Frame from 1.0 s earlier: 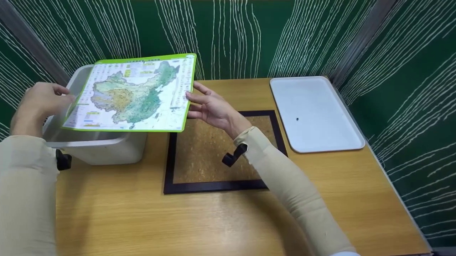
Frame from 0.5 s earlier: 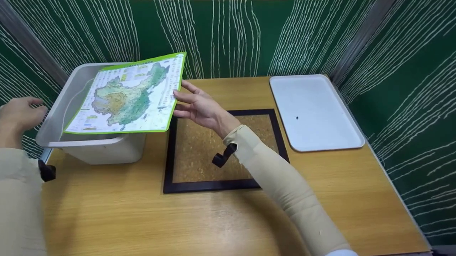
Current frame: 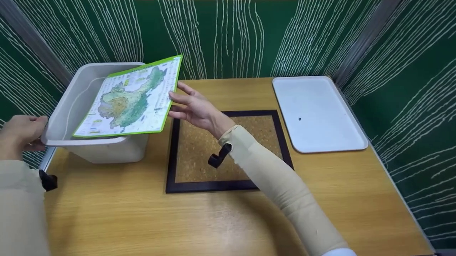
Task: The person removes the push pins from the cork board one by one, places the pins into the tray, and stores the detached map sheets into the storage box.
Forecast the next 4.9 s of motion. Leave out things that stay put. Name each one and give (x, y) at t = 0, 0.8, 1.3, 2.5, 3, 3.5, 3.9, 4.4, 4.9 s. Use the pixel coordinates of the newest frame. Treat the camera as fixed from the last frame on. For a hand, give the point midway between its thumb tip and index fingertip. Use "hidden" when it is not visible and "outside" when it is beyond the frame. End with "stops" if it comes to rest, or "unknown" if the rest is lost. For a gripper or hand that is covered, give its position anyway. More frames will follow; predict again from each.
green-bordered map sheet: (130, 99) (143, 99) (139, 101) (128, 106) stops
right hand: (180, 86) (168, 87) (162, 88) (151, 92) (154, 92) (156, 93) (158, 94) (173, 92) (208, 88)

